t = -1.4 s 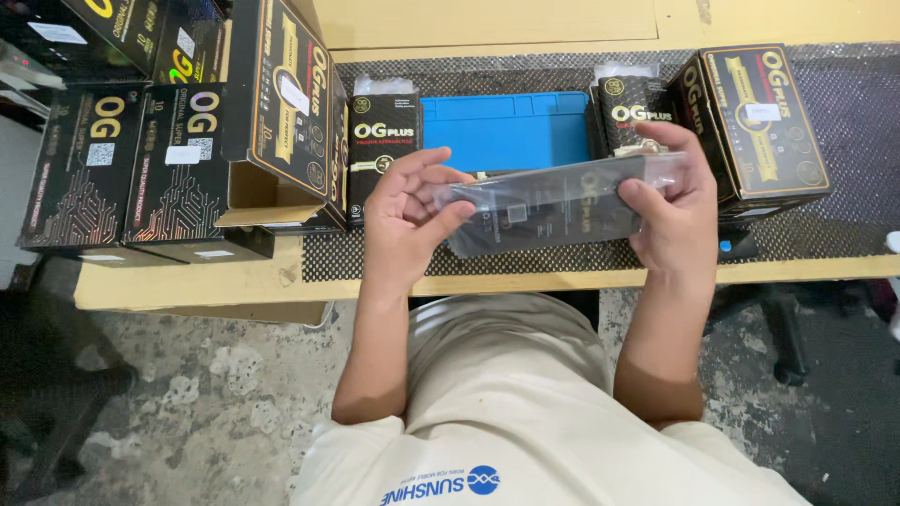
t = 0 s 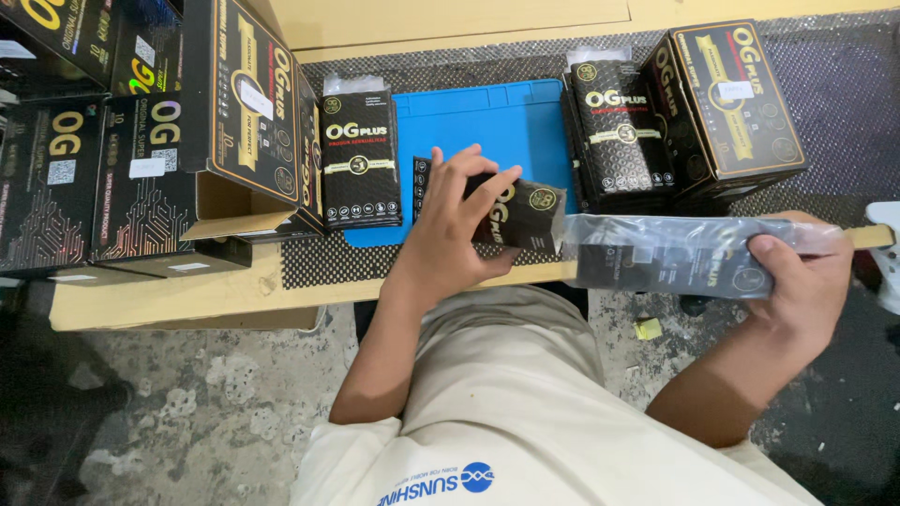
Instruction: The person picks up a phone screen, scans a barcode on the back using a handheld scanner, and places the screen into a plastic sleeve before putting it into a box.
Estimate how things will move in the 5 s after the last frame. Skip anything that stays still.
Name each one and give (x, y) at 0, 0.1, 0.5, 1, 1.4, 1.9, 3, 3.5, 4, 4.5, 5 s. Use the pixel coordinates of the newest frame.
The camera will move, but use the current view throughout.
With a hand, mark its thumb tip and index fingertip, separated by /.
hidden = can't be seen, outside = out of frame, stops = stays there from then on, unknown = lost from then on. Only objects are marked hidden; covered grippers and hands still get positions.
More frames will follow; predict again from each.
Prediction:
phone screen in clear plastic sleeve: (682, 256) (682, 255) (663, 247) (639, 245) (624, 249) (624, 244) hidden hidden hidden hidden hidden
black OG Plus package: (503, 211) (509, 213) (516, 235) (537, 245) (534, 254) (540, 259) (580, 176) (601, 137) (614, 126) (612, 124) (614, 118)
left hand: (520, 246)/(517, 173) (523, 248)/(526, 176) (526, 261)/(543, 197) (551, 285)/(560, 199) (555, 296)/(560, 204) (556, 306)/(566, 207) (537, 234)/(515, 152) (581, 209)/(571, 157) (598, 218)/(597, 159) (604, 228)/(596, 162) (605, 215)/(602, 153)
right hand: (759, 236)/(765, 227) (749, 233)/(758, 225) (735, 222)/(748, 218) (655, 223)/(658, 224) (628, 262)/(617, 204) (604, 269)/(577, 222) (585, 241)/(593, 198) (634, 219)/(665, 166) (641, 204)/(665, 166) (628, 203)/(657, 165) (644, 194)/(662, 164)

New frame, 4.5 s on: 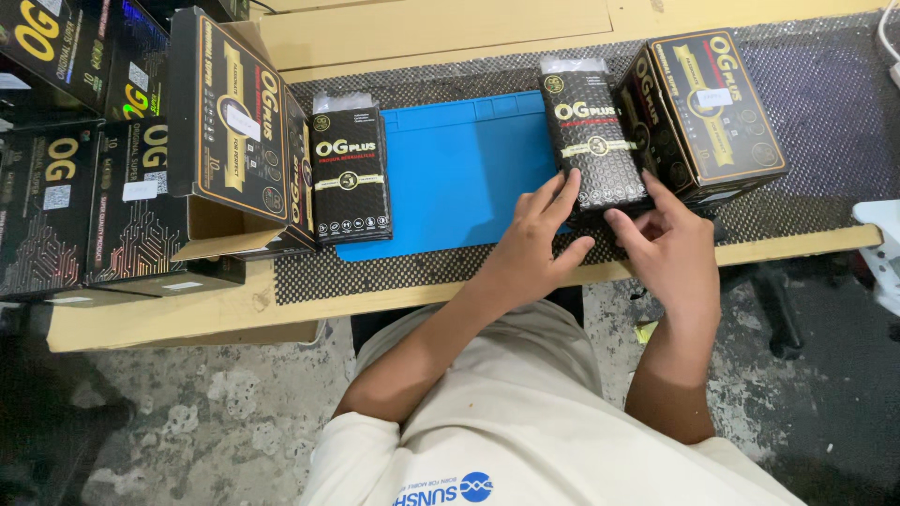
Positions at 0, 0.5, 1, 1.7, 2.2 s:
black OG Plus package: (347, 170) (347, 170) (347, 170) (338, 176) (395, 194)
left hand: (588, 239)/(578, 173) (590, 226)/(584, 165) (598, 249)/(579, 171) (421, 233)/(390, 193) (417, 233)/(384, 193)
right hand: (613, 212)/(640, 173) (629, 203)/(645, 173) (632, 204)/(654, 169) (496, 250)/(482, 246) (477, 239)/(472, 231)

